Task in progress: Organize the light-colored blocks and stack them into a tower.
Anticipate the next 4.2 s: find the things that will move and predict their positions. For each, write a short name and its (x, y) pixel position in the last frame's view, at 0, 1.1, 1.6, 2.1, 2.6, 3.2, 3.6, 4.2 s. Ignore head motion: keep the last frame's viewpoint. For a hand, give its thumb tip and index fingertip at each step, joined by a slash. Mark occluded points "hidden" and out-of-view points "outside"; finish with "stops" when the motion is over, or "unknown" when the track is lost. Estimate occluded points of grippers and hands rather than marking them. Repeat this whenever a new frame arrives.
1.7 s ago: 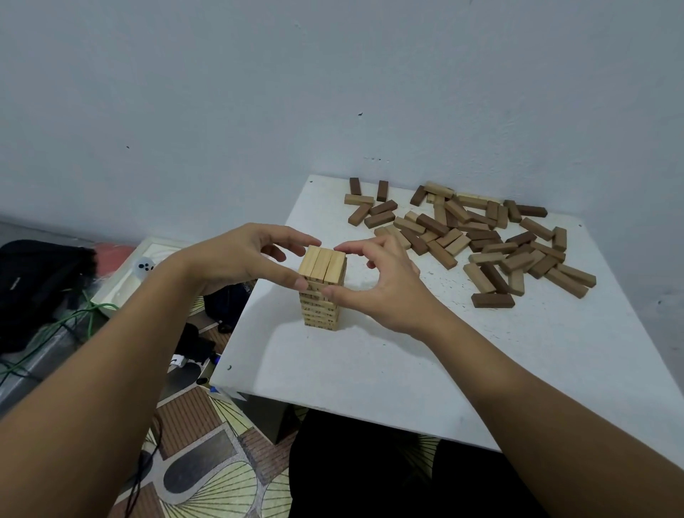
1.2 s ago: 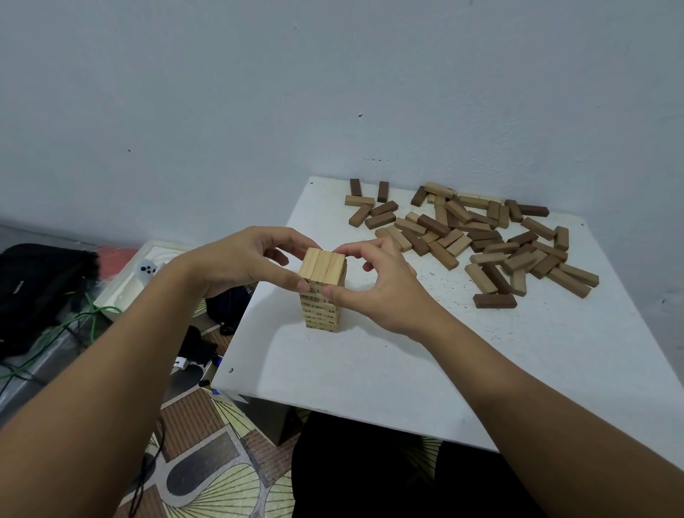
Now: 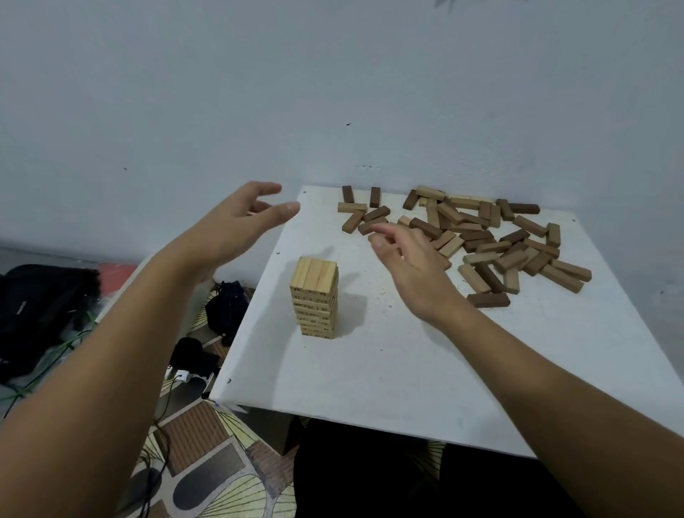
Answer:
pale wooden block: hidden hidden hidden hidden hidden hidden (438, 180) (459, 279)
pair of pale wooden blocks: (463, 200) (463, 200) (463, 197) (461, 198) (460, 198) (462, 203) (474, 191) (495, 273)
left hand: (299, 207)/(286, 190) (446, 201)/(431, 187) (437, 202)/(444, 200) (433, 200)/(423, 201) (426, 207)/(422, 206) (433, 206)/(430, 204) (438, 177)/(428, 176) (463, 283)/(463, 257)
right hand: (375, 237)/(371, 227) (475, 211)/(474, 204) (479, 202)/(471, 205) (479, 208)/(468, 195) (465, 200)/(462, 199) (464, 207)/(467, 205) (472, 196)/(478, 189) (488, 277)/(498, 278)

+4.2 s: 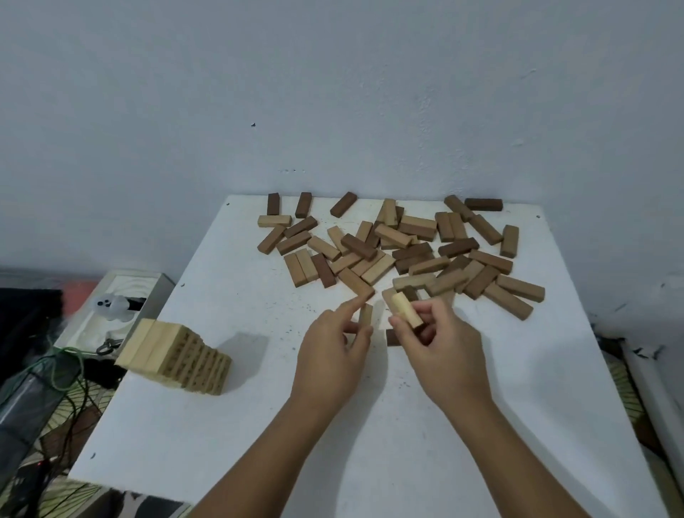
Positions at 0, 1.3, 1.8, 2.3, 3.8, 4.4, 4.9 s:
pale wooden block: (364, 317) (363, 411) (361, 414) (358, 413) (362, 424) (365, 396) (373, 398)
pair of pale wooden blocks: (405, 310) (390, 410) (386, 413) (389, 421) (385, 424) (377, 415) (374, 418)
left hand: (368, 322)/(370, 289) (381, 440)/(370, 379) (389, 446)/(380, 379) (377, 424)/(370, 391) (398, 462)/(346, 396) (365, 424)/(377, 372) (368, 436)/(360, 385)
right hand: (394, 317)/(407, 316) (401, 413)/(391, 371) (386, 422)/(389, 384) (386, 432)/(386, 381) (401, 430)/(390, 391) (390, 426)/(397, 399) (387, 427)/(397, 413)

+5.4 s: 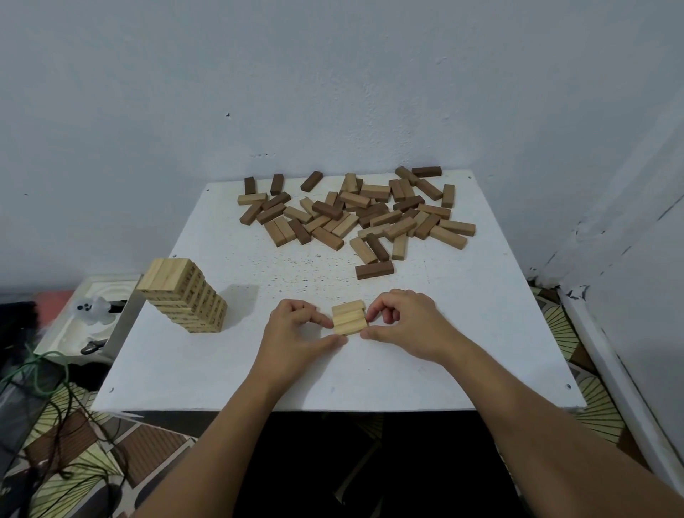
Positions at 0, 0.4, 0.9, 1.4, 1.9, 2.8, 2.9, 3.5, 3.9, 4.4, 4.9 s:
pale wooden block: (347, 308) (347, 307) (348, 307) (349, 306) (348, 304) (157, 245) (153, 251) (162, 257) stops
pair of pale wooden blocks: (349, 321) (350, 321) (350, 321) (351, 320) (352, 319) (152, 262) (147, 267) (155, 273) stops
left hand: (345, 341)/(334, 328) (345, 337)/(331, 328) (346, 336)/(333, 326) (350, 335)/(335, 293) (351, 329)/(347, 301) (125, 282)/(145, 244) (118, 285)/(145, 246) (124, 288)/(148, 252) (121, 293)/(140, 235) (104, 240)/(143, 227) (138, 301)/(146, 253)
right hand: (359, 330)/(368, 321) (358, 332)/(367, 317) (358, 332)/(368, 319) (359, 328)/(356, 281) (360, 327)/(349, 300) (158, 282)/(165, 240) (151, 285)/(163, 243) (162, 290)/(170, 251) (158, 278)/(178, 239) (159, 261)/(190, 230) (164, 292)/(175, 248)

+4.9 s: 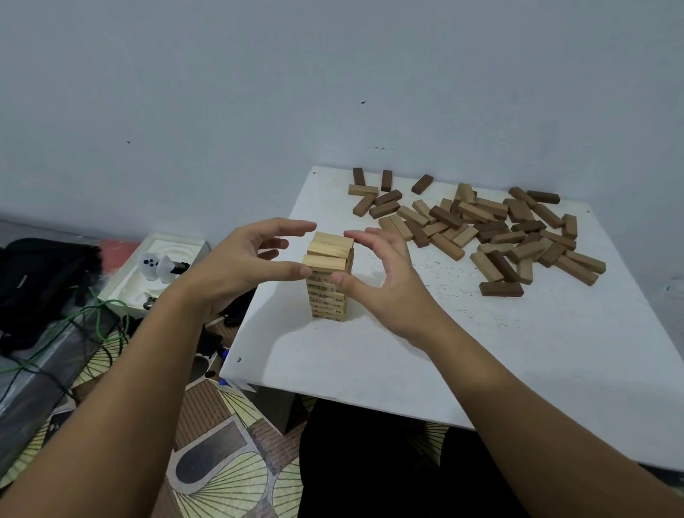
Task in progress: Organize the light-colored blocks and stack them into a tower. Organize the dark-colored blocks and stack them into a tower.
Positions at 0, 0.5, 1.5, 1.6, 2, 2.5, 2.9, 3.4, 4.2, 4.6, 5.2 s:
left hand: (313, 279)/(317, 231) (286, 204)/(300, 207) (297, 201)/(338, 219) (297, 200)/(339, 220) (247, 214)/(310, 227) (280, 234)/(349, 247) (265, 240)/(339, 245) (280, 250)/(347, 256) (283, 175)/(278, 168) (438, 201)/(433, 175) (496, 298)/(511, 287)
right hand: (335, 275)/(345, 232) (367, 238)/(372, 213) (345, 222)/(332, 232) (342, 223)/(331, 232) (379, 250)/(352, 242) (359, 251)/(316, 251) (367, 264)/(339, 263) (358, 267)/(313, 262) (410, 227)/(393, 212) (483, 269)/(479, 249) (541, 296)/(528, 282)

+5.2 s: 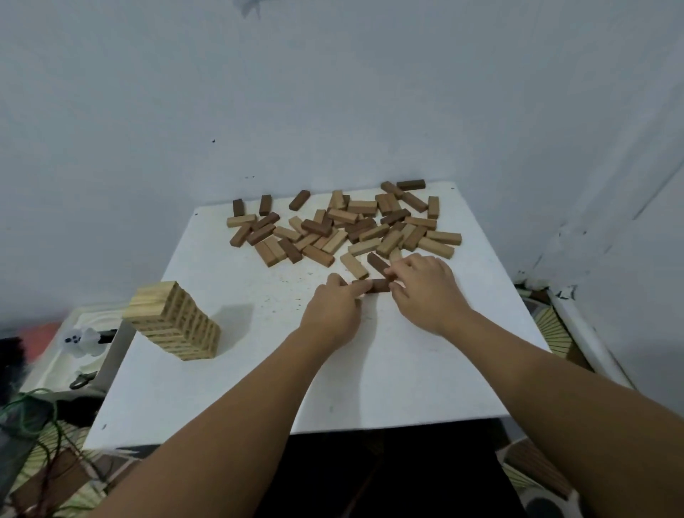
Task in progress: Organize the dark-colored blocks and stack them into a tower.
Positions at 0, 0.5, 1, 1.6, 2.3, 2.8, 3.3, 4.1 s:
dark brown wooden block: (373, 285) (400, 310) (401, 310) (440, 339) (458, 336) (460, 335) (462, 335) (456, 336)
dark brown wooden block: (379, 264) (409, 298) (412, 297) (451, 331) (472, 333) stops
tan wooden block: (395, 256) (395, 256) (402, 261) (456, 321) (481, 329) (485, 332) stops
left hand: (357, 295)/(373, 280) (416, 322)/(404, 294) (417, 322)/(399, 283) (462, 360)/(444, 316) (468, 362)/(459, 314) (477, 361)/(463, 313) (482, 362)/(464, 309) (372, 291)/(368, 271)
right hand: (396, 282)/(388, 271) (421, 301)/(413, 296) (421, 282)/(401, 262) (469, 339)/(459, 331) (487, 354)/(471, 308) (487, 356)/(472, 310) (487, 356)/(473, 311) (416, 284)/(404, 259)

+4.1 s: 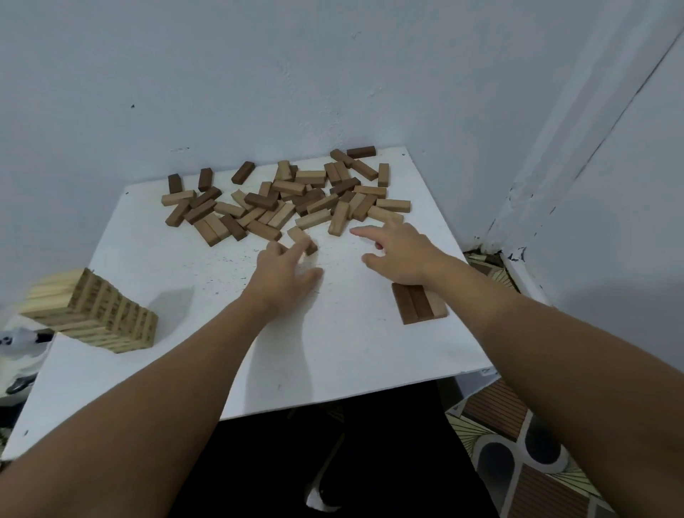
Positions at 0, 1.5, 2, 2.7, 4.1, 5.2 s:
tan wooden block: (302, 240) (296, 251) (273, 278) (268, 288) (273, 281) (272, 275)
medium brown wooden block: (339, 218) (314, 254) (293, 284) (285, 287) (282, 292) (279, 284)
tan wooden block: hidden hidden (312, 267) (293, 291) (282, 304) (276, 298)
medium brown wooden block: hidden hidden (320, 250) (318, 260) (314, 233) (314, 233)
left hand: (319, 265)/(315, 244) (313, 266)/(310, 250) (290, 297)/(288, 277) (283, 310)/(272, 284) (274, 313)/(261, 282) (264, 306)/(245, 273)
right hand: (363, 254)/(350, 229) (346, 237)/(333, 221) (318, 273)/(300, 250) (309, 293)/(295, 265) (304, 295)/(301, 284) (299, 296)/(299, 276)

